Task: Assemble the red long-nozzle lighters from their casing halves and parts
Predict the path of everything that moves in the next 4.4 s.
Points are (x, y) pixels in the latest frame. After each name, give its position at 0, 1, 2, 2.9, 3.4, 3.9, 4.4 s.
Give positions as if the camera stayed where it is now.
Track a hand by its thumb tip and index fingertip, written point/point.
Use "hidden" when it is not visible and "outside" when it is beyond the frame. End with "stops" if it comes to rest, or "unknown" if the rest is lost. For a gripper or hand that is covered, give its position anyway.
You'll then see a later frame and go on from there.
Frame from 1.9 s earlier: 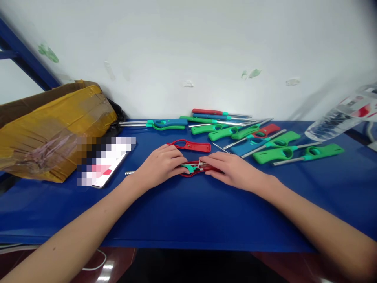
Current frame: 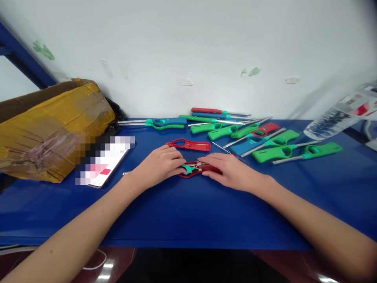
metal nozzle tube with teal collar: (127, 174) (130, 174) (131, 173) (132, 173) (130, 174) (127, 174) (139, 171)
left hand: (188, 170)/(187, 164) (189, 170)/(185, 165) (190, 169)/(184, 166) (190, 168)/(186, 165) (190, 170)/(187, 166) (184, 169)/(192, 163) (191, 172)/(194, 168)

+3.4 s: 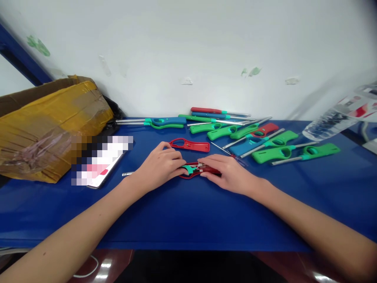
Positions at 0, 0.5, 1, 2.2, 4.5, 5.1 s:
open red lighter casing half: (196, 170) (197, 169) (199, 167) (199, 167) (209, 163) (202, 161)
metal nozzle tube with teal collar: (128, 174) (126, 174) (137, 171) (135, 165) (152, 146) (182, 153)
left hand: (190, 170)/(187, 166) (184, 169)/(191, 163) (190, 172)/(193, 168) (184, 169)/(191, 166) (166, 240)/(174, 224) (186, 157)/(187, 152)
right hand: (203, 174)/(196, 164) (203, 172)/(198, 161) (203, 172)/(199, 161) (203, 172)/(198, 163) (205, 153)/(200, 151) (208, 150)/(204, 150)

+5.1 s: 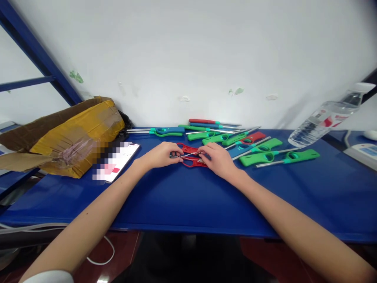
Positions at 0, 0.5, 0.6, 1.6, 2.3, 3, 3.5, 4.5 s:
metal nozzle tube with teal collar: (180, 156) (176, 159) (177, 160) (168, 164) (175, 160) (154, 163) stops
left hand: (183, 160)/(185, 156) (182, 163)/(184, 161) (182, 163)/(184, 161) (173, 155)/(176, 152) (186, 162)/(191, 156) (190, 166)/(196, 157) (187, 162)/(193, 152) (187, 162)/(188, 162)
right hand: (202, 154)/(198, 154) (205, 162)/(201, 161) (205, 162)/(201, 162) (202, 156)/(197, 151) (202, 157)/(197, 153) (198, 158)/(191, 156) (199, 164)/(192, 157) (198, 162)/(194, 157)

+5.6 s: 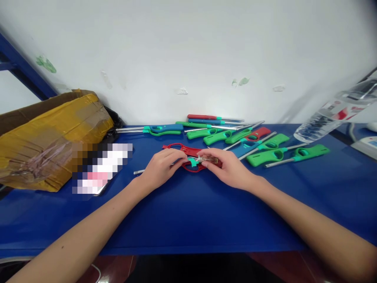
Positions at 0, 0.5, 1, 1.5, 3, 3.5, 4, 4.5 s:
metal nozzle tube with teal collar: (141, 171) (141, 171) (142, 170) (144, 168) (145, 167) (143, 167) (172, 161) (174, 161)

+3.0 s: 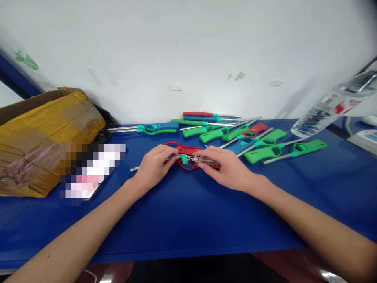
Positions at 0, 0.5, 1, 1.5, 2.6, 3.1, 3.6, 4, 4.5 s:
metal nozzle tube with teal collar: (138, 168) (137, 168) (168, 161) (169, 160) (171, 161) stops
translucent lighter fuel tank: (207, 162) (207, 162) (206, 165) (206, 165) (204, 163) (203, 166) stops
left hand: (177, 156)/(178, 157) (176, 156)/(177, 157) (175, 157)/(176, 159) (177, 156)/(178, 158) (178, 158)/(183, 151) (177, 159)/(183, 157) stops
right hand: (201, 165)/(193, 157) (202, 165)/(192, 157) (199, 167)/(190, 160) (201, 170)/(189, 157) (200, 166)/(188, 156) (199, 168)/(186, 158) (198, 170)/(186, 161) (197, 171)/(186, 158) (198, 169)/(186, 162)

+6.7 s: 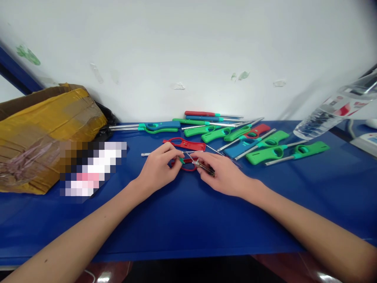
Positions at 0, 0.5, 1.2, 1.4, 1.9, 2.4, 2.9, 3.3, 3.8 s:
metal nozzle tube with teal collar: (147, 155) (173, 156) (152, 154) (152, 153) (149, 155) (154, 155) stops
translucent lighter fuel tank: (205, 167) (208, 164) (208, 161) (209, 159) (209, 160) (209, 161) (208, 161) (207, 163) (208, 160)
left hand: (179, 156)/(184, 157) (182, 160)/(187, 153) (189, 159)/(193, 154) (189, 160)/(194, 155) (186, 158)/(188, 153) (184, 164)/(194, 157) (184, 166)/(194, 161) (183, 164)/(191, 151) (187, 167)/(194, 160)
right hand: (201, 169)/(190, 157) (203, 166)/(193, 155) (203, 162)/(195, 153) (202, 160)/(195, 152) (203, 162)/(194, 153) (202, 163)/(192, 154) stops

